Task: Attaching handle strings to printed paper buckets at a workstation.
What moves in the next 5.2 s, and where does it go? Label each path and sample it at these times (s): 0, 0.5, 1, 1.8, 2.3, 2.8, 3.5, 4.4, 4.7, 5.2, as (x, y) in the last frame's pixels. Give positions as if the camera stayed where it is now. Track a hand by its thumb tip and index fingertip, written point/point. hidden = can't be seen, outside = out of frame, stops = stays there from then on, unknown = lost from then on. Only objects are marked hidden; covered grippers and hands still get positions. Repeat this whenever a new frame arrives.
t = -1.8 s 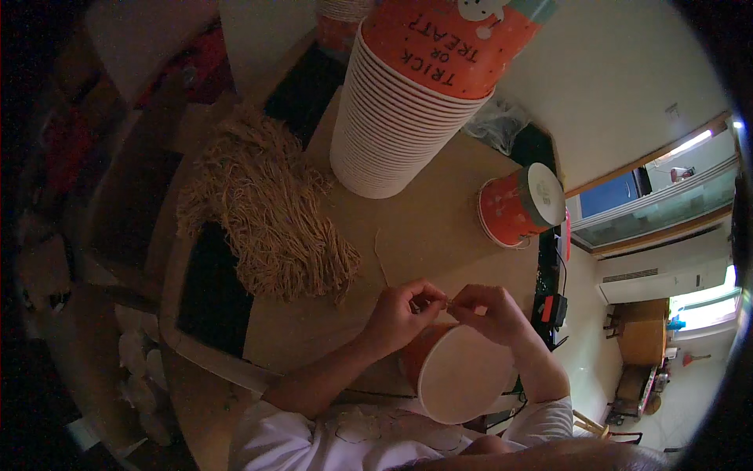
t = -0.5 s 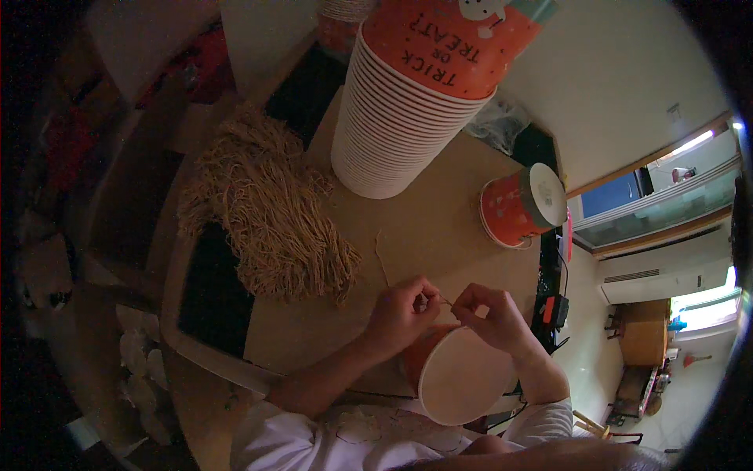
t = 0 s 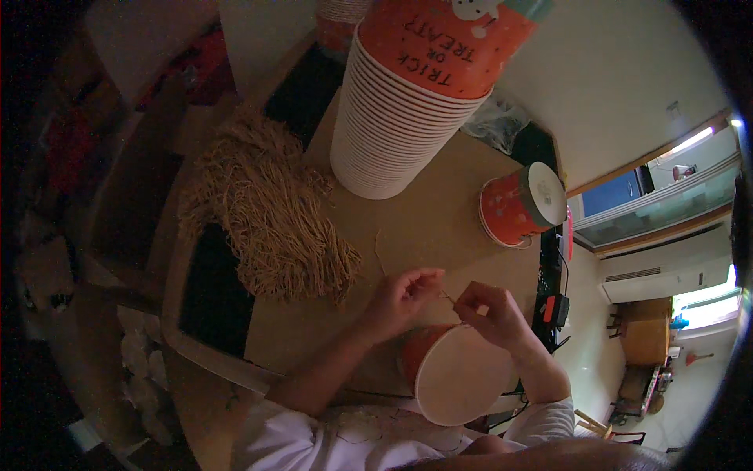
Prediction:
tan twine handle string: (447, 297) (447, 297) (451, 296) (455, 311) (453, 304) (459, 309) stops
left hand: (435, 290)/(437, 274) (439, 297)/(439, 290) (449, 295)/(447, 290) (450, 293)/(450, 292) (444, 299)/(451, 288) (457, 309)/(458, 305) (455, 304)/(452, 304) (450, 299)/(445, 298) stops
right hand: (460, 310)/(460, 309) (465, 307)/(462, 306) (452, 300)/(456, 294) (462, 318)/(465, 311) (463, 323)/(462, 311) (462, 321)/(464, 310) (463, 320)/(467, 314) (470, 332)/(469, 325) stops

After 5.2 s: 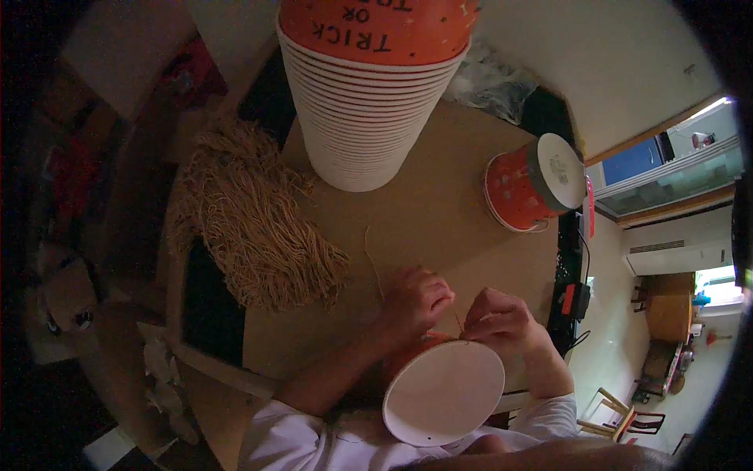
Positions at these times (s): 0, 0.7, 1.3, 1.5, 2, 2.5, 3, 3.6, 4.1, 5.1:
orange printed paper bucket: (442, 387) (458, 374) (462, 389) (452, 386) (450, 382) (452, 376) (451, 382) (453, 373) (452, 370) (464, 402)
tan twine handle string: (458, 318) (476, 315) (462, 387) (467, 399) (473, 413) (476, 407) (470, 410) (518, 401) (528, 370) (462, 403)
left hand: (450, 302)/(444, 301) (465, 316)/(464, 312) (446, 392)/(455, 386) (459, 420)/(478, 417) (457, 431)/(484, 424) (458, 426)/(478, 418) (459, 430)/(482, 423) (465, 434)/(475, 428) (456, 435)/(464, 432) (449, 409)/(456, 402)
right hand: (467, 340)/(469, 336) (490, 336)/(498, 330) (523, 375)/(524, 365) (492, 393)/(483, 388) (451, 403)/(446, 397) (475, 396)/(467, 385) (471, 408)/(464, 406) (535, 381)/(523, 385) (535, 369)/(529, 369) (462, 407)/(458, 406)

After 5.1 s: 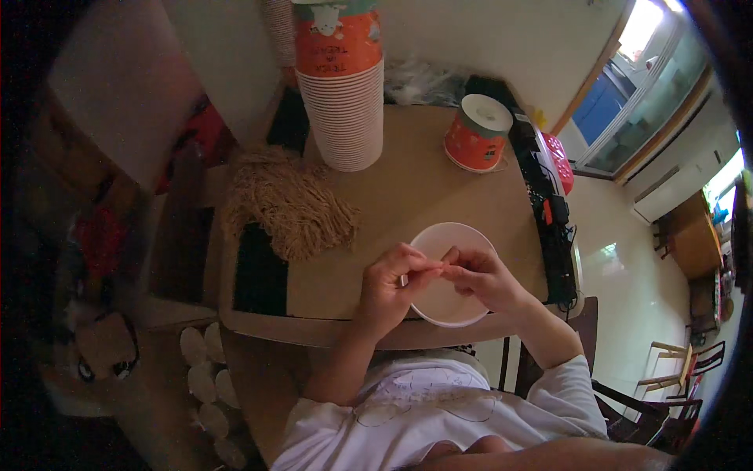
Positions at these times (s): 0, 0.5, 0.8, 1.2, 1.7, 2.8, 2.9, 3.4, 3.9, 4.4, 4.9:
orange printed paper bucket: (452, 274) (452, 274) (452, 274) (452, 274) (449, 276) (452, 275) (452, 275) (458, 275) (474, 266) (470, 262) (464, 279)
tan twine handle string: (444, 267) (432, 255) (428, 259) (416, 261) (412, 264) (408, 261) (407, 261) (416, 258) (422, 262) (438, 216) (448, 212)
left hand: (434, 276)/(436, 265) (424, 253)/(418, 259) (420, 260)/(416, 262) (411, 261)/(407, 259) (394, 264)/(400, 250) (395, 269)/(401, 255) (396, 269)/(400, 256) (407, 263)/(407, 259) (414, 252)/(420, 253) (429, 212)/(429, 213) (443, 212)/(441, 213)
right hand: (445, 270)/(443, 276) (437, 265)/(435, 260) (436, 261)/(432, 263) (423, 264)/(422, 264) (417, 263)/(417, 265) (412, 265)/(413, 266) (411, 265)/(409, 265) (431, 269)/(432, 251) (398, 326)/(382, 309) (444, 213)/(443, 216) (451, 220)/(453, 222)

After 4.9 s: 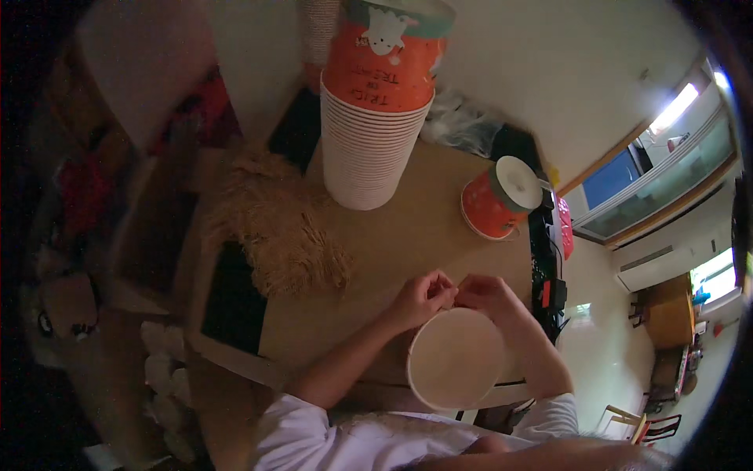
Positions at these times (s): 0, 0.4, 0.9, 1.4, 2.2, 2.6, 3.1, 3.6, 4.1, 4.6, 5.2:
orange printed paper bucket: (455, 359) (446, 368) (448, 366) (453, 364) (448, 362) (447, 363) (446, 361) (444, 361) (445, 360) (447, 359) (440, 363)
tan twine handle string: (456, 290) (455, 300) (451, 306) (451, 304) (445, 308) (451, 307) (448, 304) (438, 308) (441, 305) (430, 318) (426, 320)
left hand: (452, 288)/(448, 286) (454, 312)/(448, 314) (450, 311)/(443, 311) (449, 310)/(440, 310) (434, 310)/(440, 302) (441, 306)/(443, 302) (440, 297)/(445, 302) (437, 294)/(443, 301) (436, 300)/(439, 300) (433, 298)/(435, 291) (435, 305)/(433, 295)
right hand: (458, 300)/(459, 301) (467, 295)/(466, 290) (458, 304)/(458, 297) (461, 292)/(459, 291) (445, 289)/(445, 290) (452, 295)/(452, 295) (457, 297)/(458, 294) (452, 307)/(451, 296) (457, 306)/(451, 293) (447, 301)/(445, 297) (445, 305)/(443, 301)

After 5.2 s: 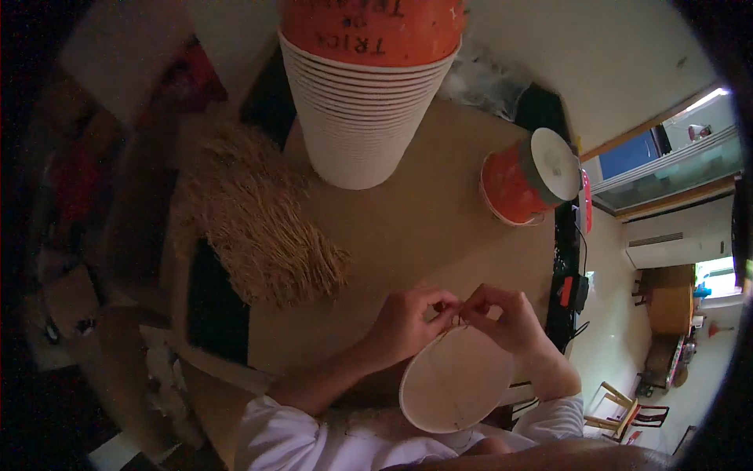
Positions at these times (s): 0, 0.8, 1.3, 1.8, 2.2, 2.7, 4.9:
tan twine handle string: (444, 333) (435, 353) (446, 354) (445, 351) (452, 343) (455, 338) (446, 325)
left hand: (455, 316)/(454, 304) (439, 309)/(443, 304) (439, 311)/(443, 307) (441, 312)/(443, 309) (445, 310)/(451, 296) (449, 306)/(448, 298) (451, 323)/(445, 316)

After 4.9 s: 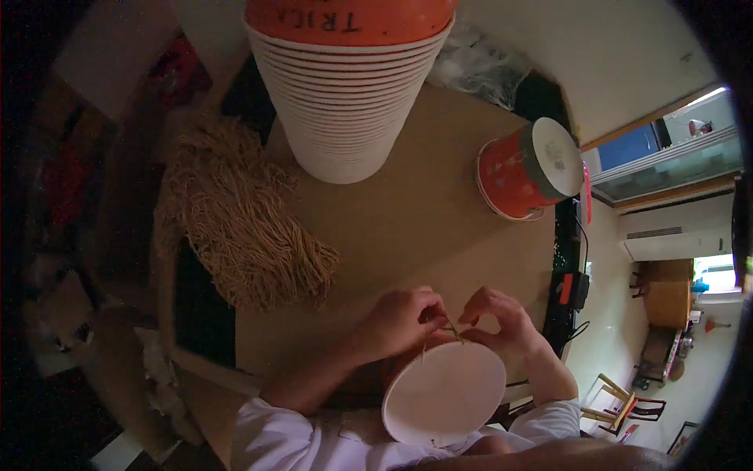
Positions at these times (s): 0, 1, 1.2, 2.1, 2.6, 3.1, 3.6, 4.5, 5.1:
orange printed paper bucket: (444, 390) (441, 391) (443, 388) (451, 387) (446, 357) (453, 361) (465, 359) (504, 318) (537, 284)
tan twine handle string: (438, 330) (434, 332) (434, 332) (438, 322) (429, 309) (455, 307) (485, 371) (455, 347) (459, 302)
left hand: (444, 327)/(438, 319) (439, 312)/(434, 311) (438, 311)/(430, 311) (408, 312)/(422, 299) (430, 318)/(422, 298) (436, 318)/(447, 307) (440, 380)/(464, 382) (498, 379)/(511, 365) (461, 287)/(459, 276)
right hand: (465, 335)/(466, 324) (464, 344)/(467, 338) (462, 340)/(463, 334) (489, 339)/(492, 329) (495, 352)/(503, 350) (486, 334)/(495, 328) (512, 323)/(513, 304) (545, 358)/(554, 357) (548, 365)/(552, 358)

